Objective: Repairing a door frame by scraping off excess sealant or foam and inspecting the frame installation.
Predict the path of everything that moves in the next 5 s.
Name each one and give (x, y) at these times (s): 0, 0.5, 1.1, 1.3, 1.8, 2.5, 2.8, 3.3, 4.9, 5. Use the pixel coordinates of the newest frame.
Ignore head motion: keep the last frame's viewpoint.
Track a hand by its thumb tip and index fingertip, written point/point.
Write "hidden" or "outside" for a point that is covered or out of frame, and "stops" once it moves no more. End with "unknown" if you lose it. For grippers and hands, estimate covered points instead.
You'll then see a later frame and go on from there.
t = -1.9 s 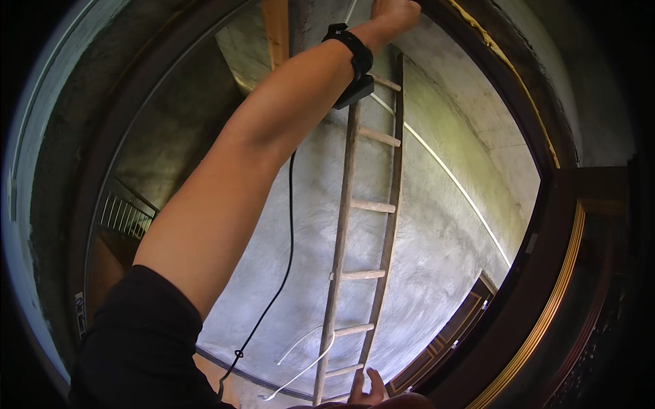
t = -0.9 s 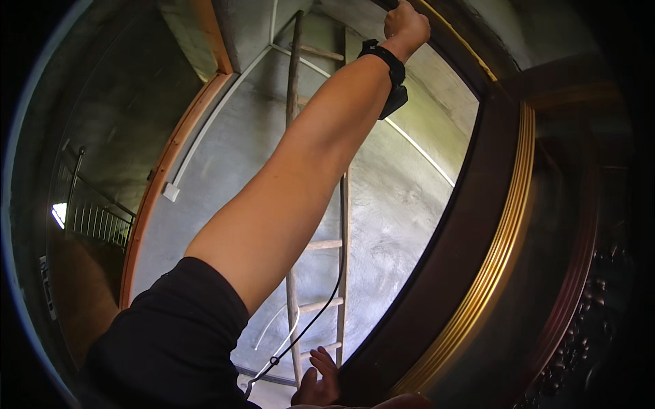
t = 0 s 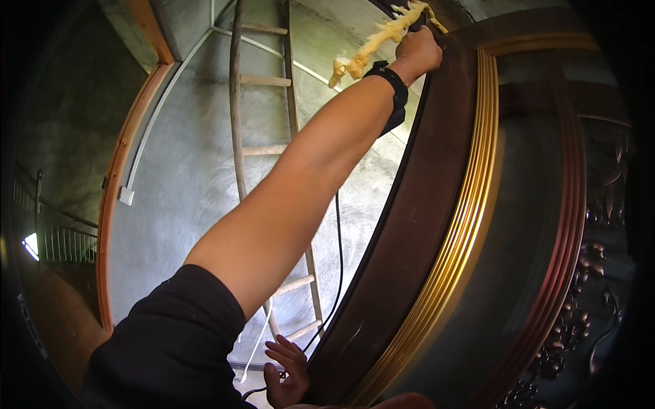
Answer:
blue-handled scraper: (420, 22) (423, 28) outside (402, 1) (422, 22) outside hidden hidden hidden hidden
long strip of yellow foam: (379, 39) (364, 34) hidden hidden hidden hidden hidden hidden hidden hidden
left hand: (433, 46)/(419, 29) (422, 33)/(425, 32) (407, 17)/(395, 10) (415, 22)/(394, 3) (417, 28)/(409, 22) (399, 4)/(394, 7) (425, 28)/(419, 35) outside (390, 3)/(385, 3) (392, 5)/(388, 4)

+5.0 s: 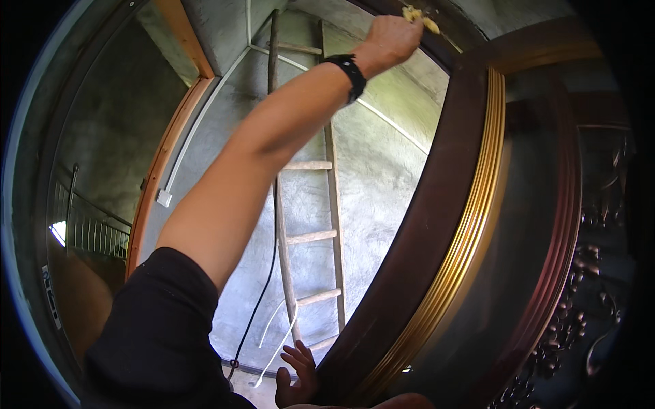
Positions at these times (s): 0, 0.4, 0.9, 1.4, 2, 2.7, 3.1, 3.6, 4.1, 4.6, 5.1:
blue-handled scraper: hidden (426, 20) outside (384, 16) (412, 11) outside outside outside (342, 38) (246, 245) (144, 380)
left hand: (414, 30)/(411, 30) (410, 15)/(409, 15) (326, 5)/outside (356, 29)/(373, 18) (395, 4)/(394, 6) (239, 9)/outside outside outside (323, 48)/(332, 45) (233, 242)/(244, 238) (140, 377)/(141, 377)
right hand: (275, 367)/(283, 355) (278, 367)/(284, 355) (286, 365)/(289, 355) (283, 353)/(286, 345) (287, 339)/(296, 331) (295, 341)/(305, 336) (309, 323)/(312, 318) (311, 334)/(318, 330) (298, 341)/(302, 338) (226, 398)/(237, 396) unknown

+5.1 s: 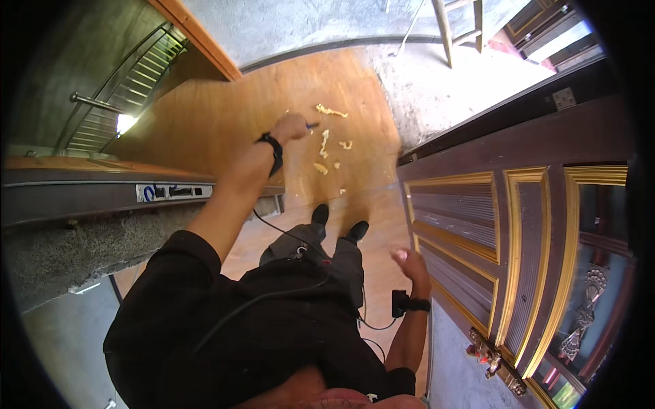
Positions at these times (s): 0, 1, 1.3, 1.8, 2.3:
blue-handled scraper: (312, 126) (326, 222) (330, 220) (323, 231) (353, 269)
brown door with gold trim and glass: (537, 245) (537, 245) (529, 234) (537, 230) (544, 232)
left hand: (308, 127)/(307, 126) (319, 218)/(318, 219) (323, 221)/(324, 219) (315, 229)/(317, 229) (348, 267)/(348, 265)
right hand: (390, 251)/(397, 248) (490, 352)/(492, 343) (513, 408)/(521, 399) (522, 405)/(526, 396) outside/(517, 406)

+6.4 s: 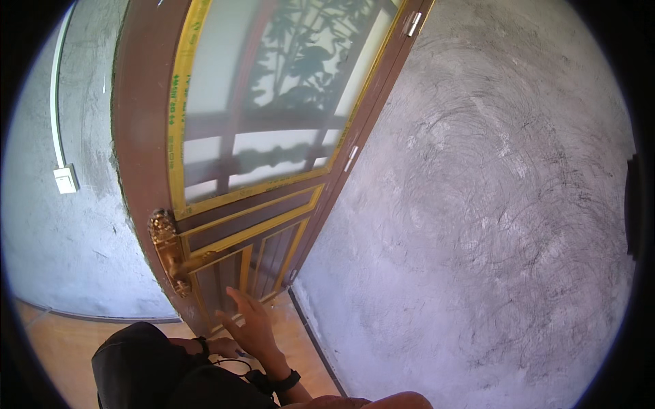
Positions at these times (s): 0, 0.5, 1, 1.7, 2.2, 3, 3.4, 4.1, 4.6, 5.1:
blue-handled scraper: hidden hidden (271, 320) (281, 311) (277, 315) (292, 321) (295, 321) (297, 324) hidden hidden
right hand: (220, 311)/(231, 286) (271, 315)/(273, 294) (317, 266)/(316, 255) (481, 257)/(475, 254) (481, 264)/(472, 255) (481, 279)/(473, 273) (516, 303)/(535, 313) (425, 309)/(450, 308) unknown

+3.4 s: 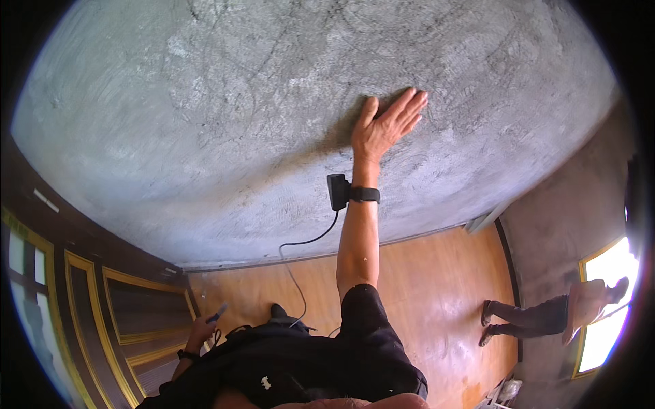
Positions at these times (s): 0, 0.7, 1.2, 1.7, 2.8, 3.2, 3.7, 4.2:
blue-handled scraper: (215, 316) (219, 317) hidden hidden (171, 269) (27, 237) hidden hidden
left hand: (214, 320)/(216, 315) (217, 321)/(220, 317) (218, 310)/(219, 309) (220, 310)/(223, 310) (170, 289)/(165, 277) (35, 260)/(22, 244) unknown
right hand: (375, 94)/(419, 86) (259, 216)/(283, 182) unknown

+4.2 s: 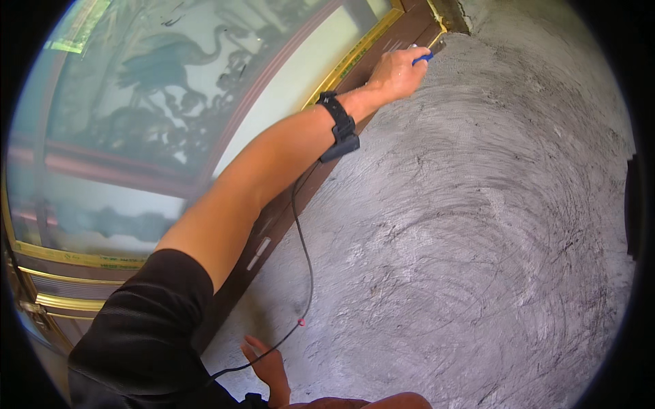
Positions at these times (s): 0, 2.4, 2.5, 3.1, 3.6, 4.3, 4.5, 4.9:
blue-handled scraper: (429, 55) hidden hidden (273, 247) (139, 369) (83, 386) (80, 393) hidden
left hand: (426, 62)/(426, 48) (393, 89)/(394, 81) (392, 92)/(394, 83) (253, 267)/(258, 234) (138, 376)/(140, 360) (81, 395)/(81, 383) unknown
right hand: (245, 344)/(249, 335) (243, 334)/(245, 328) (243, 335)/(245, 329) (251, 335)/(254, 327) (237, 354)/(241, 348) (92, 329)/(96, 311) (65, 280)/(68, 257) (54, 300)/(53, 275)

